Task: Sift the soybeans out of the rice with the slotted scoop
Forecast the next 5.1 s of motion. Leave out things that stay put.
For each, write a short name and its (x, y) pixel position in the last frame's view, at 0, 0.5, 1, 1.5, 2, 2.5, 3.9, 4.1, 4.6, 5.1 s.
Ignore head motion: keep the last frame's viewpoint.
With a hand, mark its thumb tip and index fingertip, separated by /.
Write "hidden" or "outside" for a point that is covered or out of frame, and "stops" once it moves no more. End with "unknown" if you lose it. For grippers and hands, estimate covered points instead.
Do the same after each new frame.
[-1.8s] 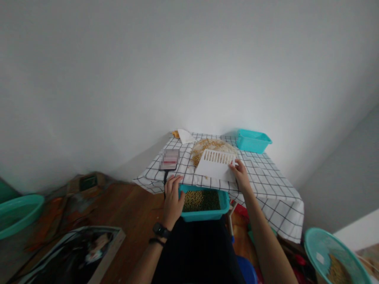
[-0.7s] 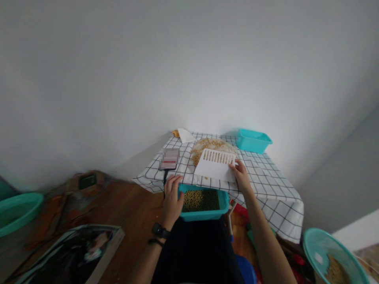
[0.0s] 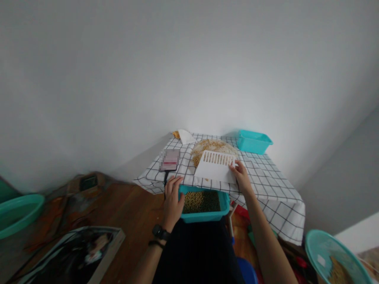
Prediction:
white slotted scoop: (216, 166) (215, 167) (215, 168) (215, 167) (215, 168) (214, 169) (227, 159) (227, 159) (238, 157) (240, 165)
teal plastic tub of beans: (203, 204) (203, 203) (203, 203) (203, 202) (204, 203) (205, 203) (208, 208) stops
left hand: (180, 193)/(185, 178) (180, 193)/(184, 179) (179, 193)/(184, 178) (181, 192)/(184, 179) (181, 193)/(182, 182) (184, 197)/(181, 187) (190, 189)/(187, 188) (190, 195)/(186, 182) (187, 194)/(188, 179) (188, 192)/(188, 179)
right hand: (230, 167)/(231, 164) (230, 167)/(231, 164) (230, 167)/(231, 164) (229, 168)/(230, 165) (229, 167)/(230, 164) (229, 167)/(230, 164) (240, 164)/(241, 164) (240, 164)/(241, 164) (248, 163)/(248, 164) unknown

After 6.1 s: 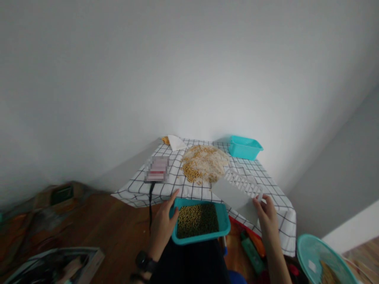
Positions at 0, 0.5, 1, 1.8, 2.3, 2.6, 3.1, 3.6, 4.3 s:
white slotted scoop: (237, 193) (232, 194) (220, 191) (229, 193) (226, 194) (224, 193) (221, 193) (218, 193) (211, 180)
right hand: (254, 199)/(256, 199) (247, 197)/(249, 197) (236, 195)/(238, 195) (243, 199)/(245, 199) (239, 198)/(241, 198) (237, 198)/(239, 199) (235, 200)/(237, 199) (235, 200)/(236, 198) (226, 180)/(229, 178)

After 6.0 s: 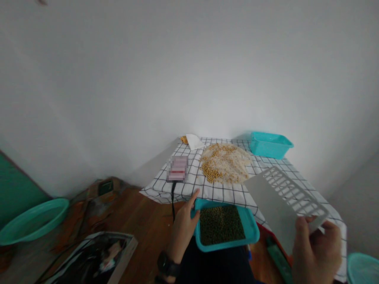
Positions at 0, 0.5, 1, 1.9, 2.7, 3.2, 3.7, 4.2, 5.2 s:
white slotted scoop: (284, 205) (284, 207) (280, 209) (280, 201) (290, 209) (277, 203) stops
right hand: (296, 216)/(306, 224) (297, 219)/(305, 226) (296, 219)/(301, 220) (289, 212)/(296, 214) (303, 220)/(316, 222) (290, 217)/(300, 218) (291, 218)/(300, 218) (290, 218)/(296, 208) (285, 214)/(294, 207)

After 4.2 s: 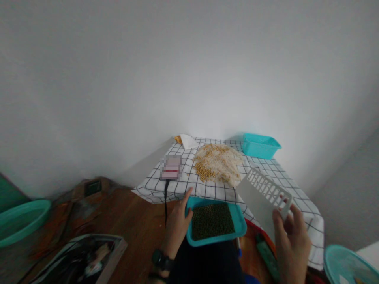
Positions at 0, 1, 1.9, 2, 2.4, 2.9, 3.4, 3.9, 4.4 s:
white slotted scoop: (264, 200) (265, 200) (274, 199) (267, 197) (262, 197) (274, 201) (269, 201) (264, 202) (265, 203)
right hand: (275, 212)/(281, 204) (270, 209)/(279, 202) (282, 213)/(297, 204) (275, 212)/(288, 204) (271, 213)/(278, 203) (285, 214)/(297, 206) (283, 212)/(288, 204) (279, 213)/(285, 208) (281, 214)/(286, 208)

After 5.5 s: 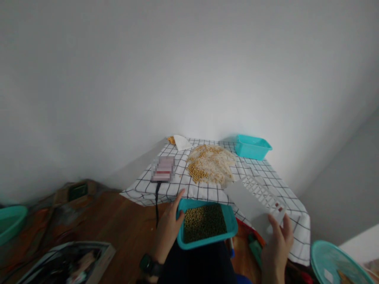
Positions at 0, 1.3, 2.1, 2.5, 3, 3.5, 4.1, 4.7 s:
white slotted scoop: (255, 202) (250, 195) (246, 197) (260, 197) (248, 197) (253, 198) (277, 199) (253, 201)
right hand: (272, 216)/(277, 207) (264, 207)/(270, 201) (261, 209)/(267, 199) (275, 212)/(285, 203) (260, 210)/(265, 201) (267, 209)/(274, 200) (273, 222)/(284, 210) (266, 212)/(267, 206)

